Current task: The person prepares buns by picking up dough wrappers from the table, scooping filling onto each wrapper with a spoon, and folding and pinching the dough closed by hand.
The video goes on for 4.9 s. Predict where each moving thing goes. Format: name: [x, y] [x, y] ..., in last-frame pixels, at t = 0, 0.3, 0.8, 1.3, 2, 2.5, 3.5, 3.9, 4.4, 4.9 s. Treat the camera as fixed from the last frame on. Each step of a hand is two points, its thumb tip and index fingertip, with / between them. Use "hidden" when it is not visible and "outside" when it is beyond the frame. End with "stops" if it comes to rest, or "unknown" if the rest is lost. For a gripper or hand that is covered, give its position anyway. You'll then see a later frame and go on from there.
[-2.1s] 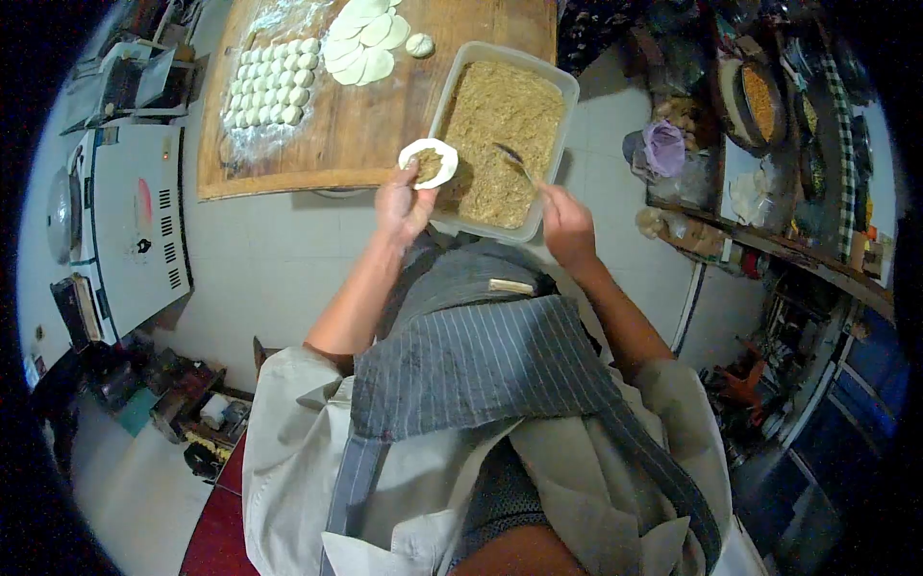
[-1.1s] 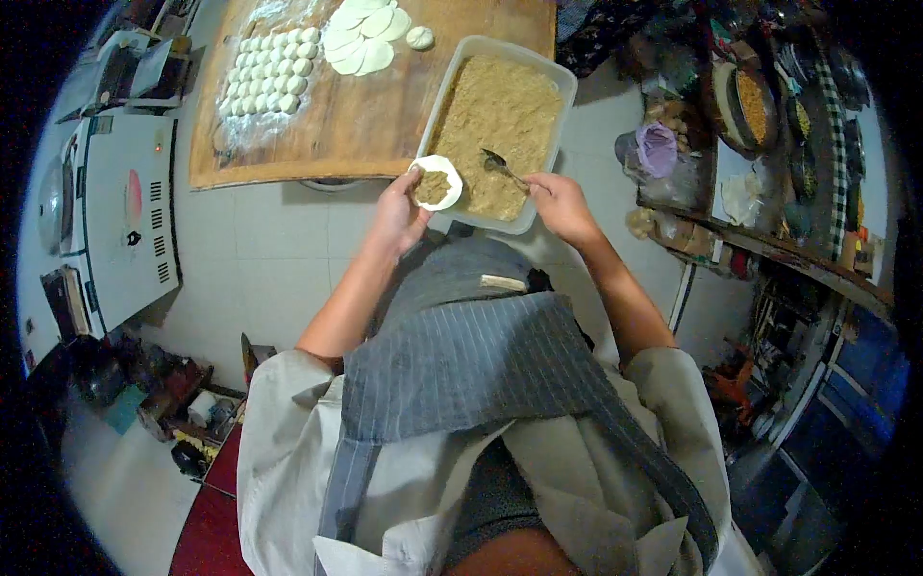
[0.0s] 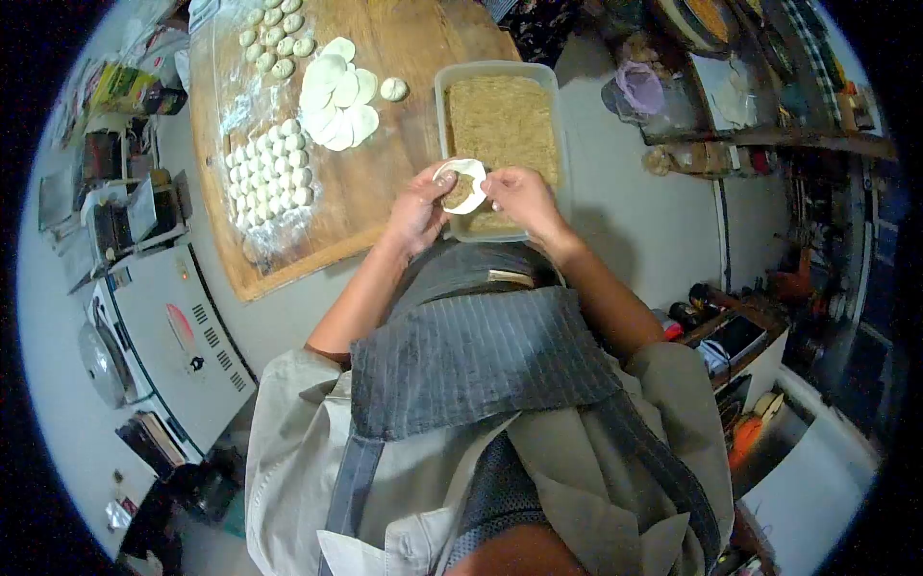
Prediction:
white dough wrapper with filling: [461, 186] [433, 181] [413, 170] [406, 169] [403, 122] [401, 132] [411, 129] [405, 133] [410, 142] [405, 133]
left hand: [453, 173]/[467, 164] [419, 167]/[432, 160] [401, 161]/[413, 148] [394, 162]/[408, 146] [387, 115]/[391, 97] [390, 121]/[397, 107] [380, 105]/[396, 105] [389, 128]/[400, 106] [391, 131]/[408, 116] [364, 101]/[394, 112]
right hand: [484, 180]/[482, 188] [445, 176]/[455, 178] [418, 153]/[420, 154] [402, 149]/[409, 148] [403, 116]/[411, 114] [397, 125]/[402, 121] [404, 121]/[413, 121] [401, 126]/[404, 117] [403, 133]/[404, 124] [400, 126]/[405, 125]

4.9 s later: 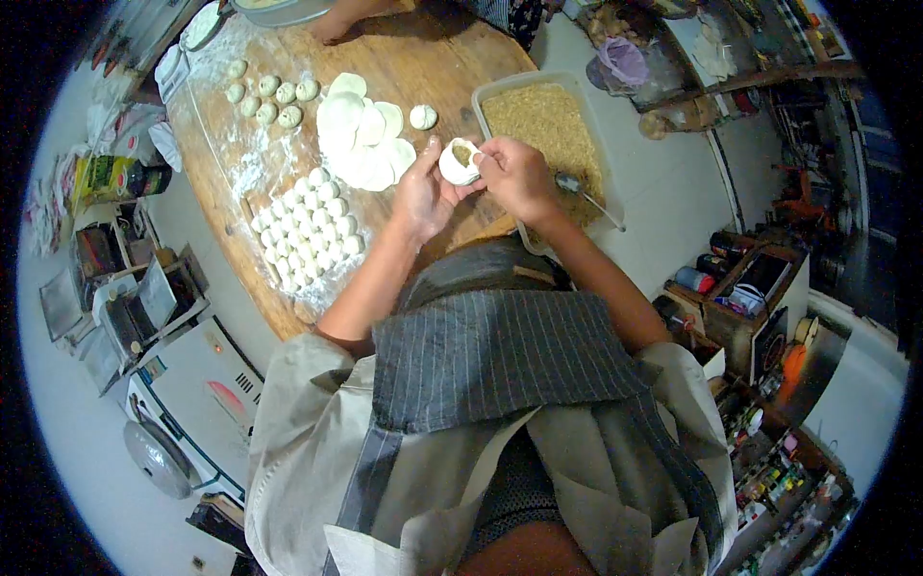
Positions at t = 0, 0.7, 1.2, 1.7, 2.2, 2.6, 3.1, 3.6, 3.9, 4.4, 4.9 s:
metal spoon: [587, 197] [587, 197] [587, 197] [587, 197] [587, 197] [587, 197] [587, 197] [587, 197] [587, 197] [577, 195] [566, 181]
white dough wrapper with filling: [460, 161] [460, 170] [461, 177] [456, 187] [447, 189] [439, 189] [427, 102] [421, 85] stops
round white dough wrapper: [340, 115] [340, 115] [340, 115] [340, 115] [340, 115] [340, 115] [340, 115] [336, 110] [343, 112] [381, 122] [476, 212]
left hand: [436, 138]/[470, 146] [440, 142]/[473, 155] [447, 148]/[474, 157] [449, 154]/[468, 170] [446, 157]/[460, 176] [432, 155]/[447, 175] [376, 183]/[394, 189] [331, 112]/[328, 113] [339, 108]/[326, 114] [371, 115]/[375, 104] [460, 205]/[473, 191]
right hand: [478, 159]/[480, 157] [471, 160]/[474, 156] [471, 169]/[471, 163] [463, 181]/[462, 171] [450, 188]/[451, 178] [439, 184]/[440, 173] [421, 88]/[418, 79] [416, 70]/[424, 70] [541, 108]/[542, 109] [600, 214]/[600, 205] [607, 195]/[601, 190]

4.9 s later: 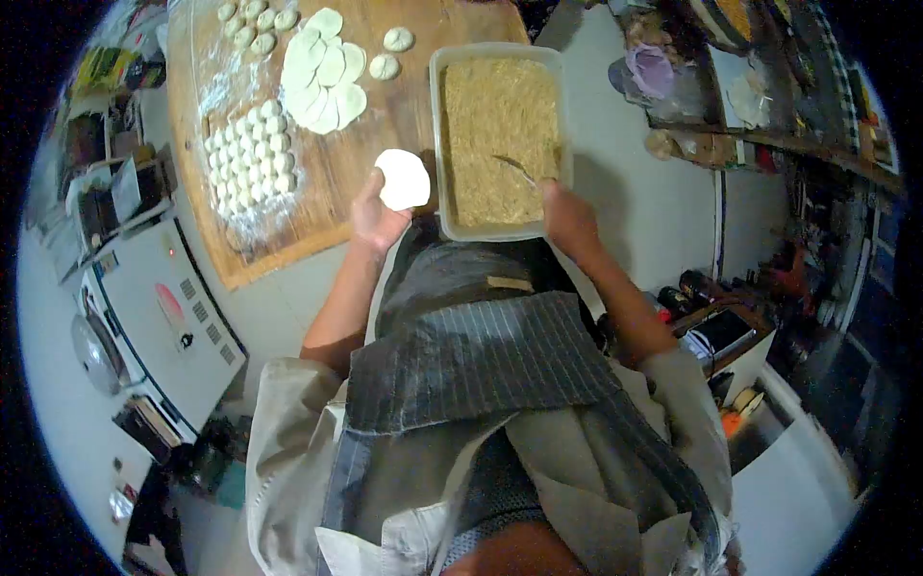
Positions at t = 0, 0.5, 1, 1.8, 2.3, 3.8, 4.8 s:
metal spoon: [519, 170] [509, 192] [493, 176] [499, 207] [505, 186] [509, 183] [541, 201]
round white dough wrapper: [402, 179] [443, 231] [444, 232] [443, 231] [464, 209] [494, 191] [491, 205]
left hand: [376, 169]/[397, 157] [424, 234]/[436, 216] [425, 239]/[434, 218] [425, 236]/[436, 216] [439, 209]/[458, 192] [496, 203]/[496, 181] [509, 215]/[503, 189]
right hand: [549, 198]/[546, 190] [548, 222]/[544, 215] [536, 203]/[530, 195] [540, 222]/[533, 219] [561, 219]/[547, 212] [577, 233]/[564, 218] [528, 200]/[523, 194]

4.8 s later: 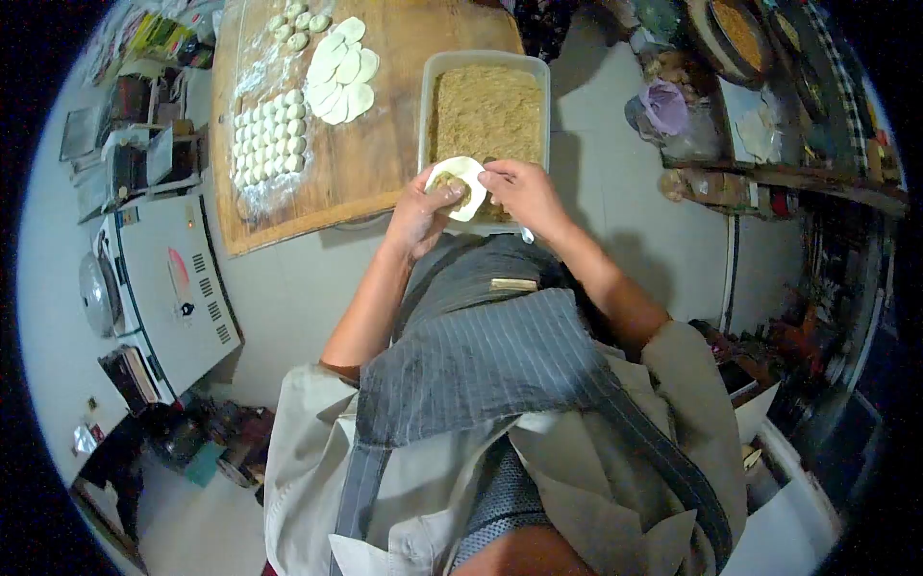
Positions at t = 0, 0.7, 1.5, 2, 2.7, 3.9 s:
round white dough wrapper: [457, 187] [380, 153] [331, 89] [340, 95] [351, 107] [359, 106]
left hand: [461, 186]/[462, 166] [388, 154]/[404, 133] [305, 66]/[341, 70] [348, 103]/[355, 84] [351, 90]/[370, 85] [356, 94]/[376, 86]
right hand: [483, 176]/[484, 175] [399, 138]/[410, 136] [351, 95]/[362, 95] [355, 97]/[366, 90] [360, 104]/[371, 96] [368, 98]/[378, 95]

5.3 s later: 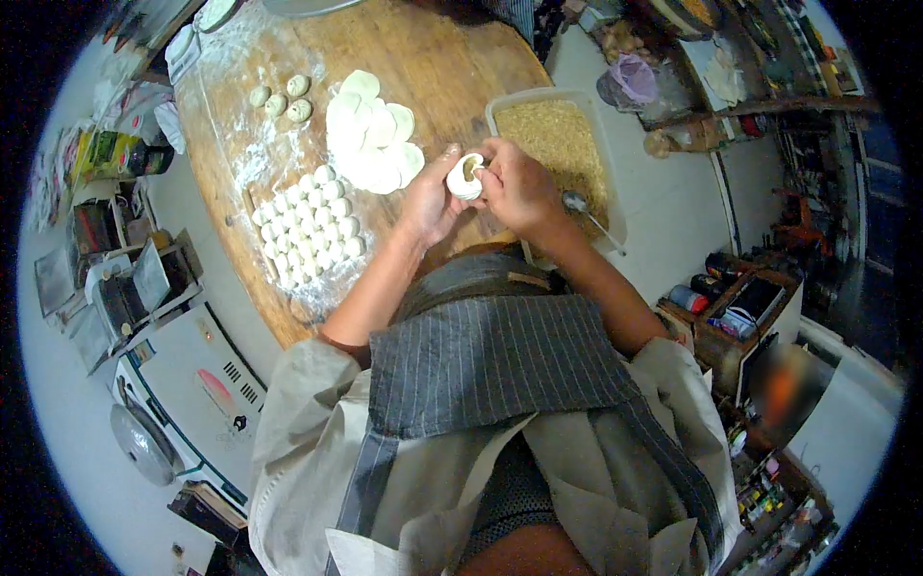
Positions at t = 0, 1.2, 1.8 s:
round white dough wrapper: [466, 176] [463, 181] [454, 191]
left hand: [451, 149]/[482, 158] [454, 153]/[473, 171] [449, 153]/[469, 176]
right hand: [487, 169]/[485, 162] [478, 178]/[473, 172] [463, 195]/[461, 172]

